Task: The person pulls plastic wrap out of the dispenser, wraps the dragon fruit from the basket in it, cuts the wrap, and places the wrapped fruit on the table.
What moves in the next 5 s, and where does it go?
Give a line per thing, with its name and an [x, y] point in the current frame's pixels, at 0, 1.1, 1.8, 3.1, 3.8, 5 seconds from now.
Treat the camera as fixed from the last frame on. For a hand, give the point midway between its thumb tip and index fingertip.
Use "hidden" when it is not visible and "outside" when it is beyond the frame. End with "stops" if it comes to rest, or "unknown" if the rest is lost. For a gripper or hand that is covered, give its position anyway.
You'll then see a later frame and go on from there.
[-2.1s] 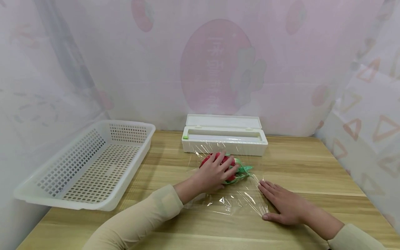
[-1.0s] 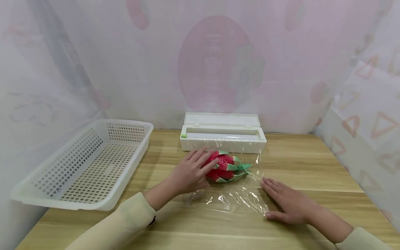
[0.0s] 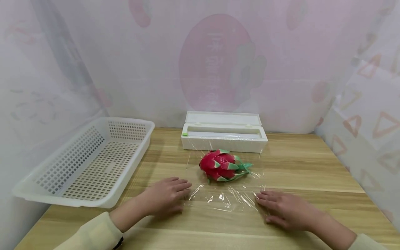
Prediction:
clear plastic wrap sheet: [226, 185] [225, 185] [225, 185] [224, 180] [224, 169] [225, 166]
left hand: [183, 199] [175, 203] [173, 202] [176, 190] [178, 174] [185, 163]
right hand: [254, 208] [254, 211] [253, 207] [257, 201] [261, 181] [256, 168]

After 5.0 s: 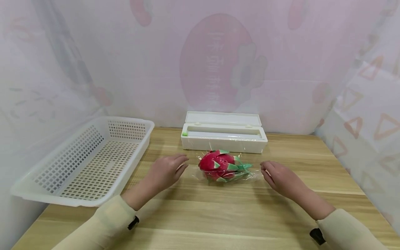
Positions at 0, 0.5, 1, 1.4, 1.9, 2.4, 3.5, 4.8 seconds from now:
clear plastic wrap sheet: [224, 166] [225, 166] [225, 166] [225, 166] [225, 166] [225, 164] [224, 159] [223, 154]
left hand: [184, 163] [198, 192] [198, 183] unknown
right hand: [256, 169] [257, 168] [255, 169] [258, 168] [240, 190] [237, 178] [229, 166] [223, 163]

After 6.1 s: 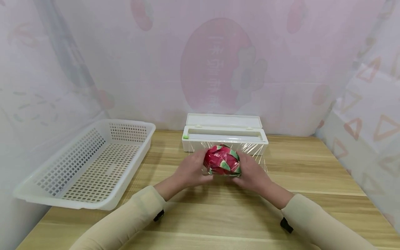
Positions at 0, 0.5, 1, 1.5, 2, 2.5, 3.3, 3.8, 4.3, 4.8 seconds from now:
red and green dragon fruit: [223, 160] [222, 160] [222, 162] [222, 165] [223, 170] [223, 173] [224, 174] [225, 172] stops
clear plastic wrap sheet: [225, 156] [224, 155] [223, 156] [223, 160] [224, 163] [223, 166] [224, 166] [225, 162] stops
left hand: [207, 162] [205, 162] [205, 164] [206, 168] [207, 172] [207, 174] [207, 171] [206, 167] stops
right hand: [228, 165] [229, 165] [229, 167] [228, 171] [230, 175] [230, 180] [230, 182] [232, 177] [231, 172] [231, 171]

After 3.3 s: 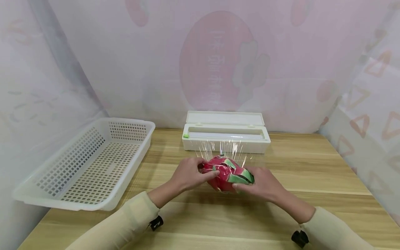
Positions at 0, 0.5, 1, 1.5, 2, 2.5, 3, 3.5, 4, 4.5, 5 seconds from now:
left hand: [208, 170] [208, 166] [210, 165] [211, 167] [210, 165] [212, 164] [211, 160] [204, 152] [190, 142] [182, 136] [182, 135]
right hand: [232, 181] [234, 176] [233, 171] [233, 170] [233, 163] [230, 162] [228, 164] [228, 162] [228, 152] [219, 138] [205, 134]

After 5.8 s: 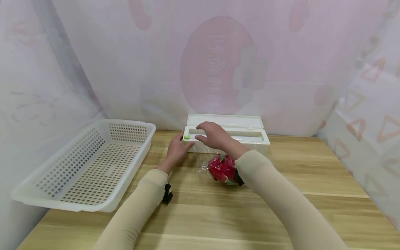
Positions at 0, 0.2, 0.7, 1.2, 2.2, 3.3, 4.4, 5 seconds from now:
small green slide cutter: [186, 138] [186, 138] [186, 138] [186, 138] [186, 138] [189, 138] [201, 139] [204, 138]
right hand: [191, 133] [188, 133] [182, 137] [183, 140] [183, 139] [186, 139] [197, 138] [200, 138]

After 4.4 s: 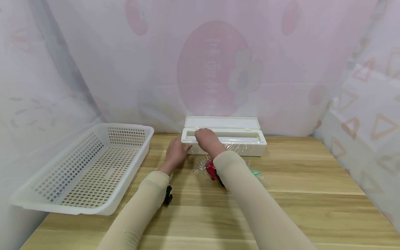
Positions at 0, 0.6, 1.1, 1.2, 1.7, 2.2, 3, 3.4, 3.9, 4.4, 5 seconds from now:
small green slide cutter: [198, 140] [201, 140] [202, 140] [202, 140] [207, 140] [210, 140] [218, 140] [221, 140] [225, 139] [238, 139] [247, 140]
right hand: [195, 140] [198, 140] [199, 141] [199, 141] [204, 141] [207, 140] [215, 140] [217, 141] [221, 140] [234, 140] [241, 141]

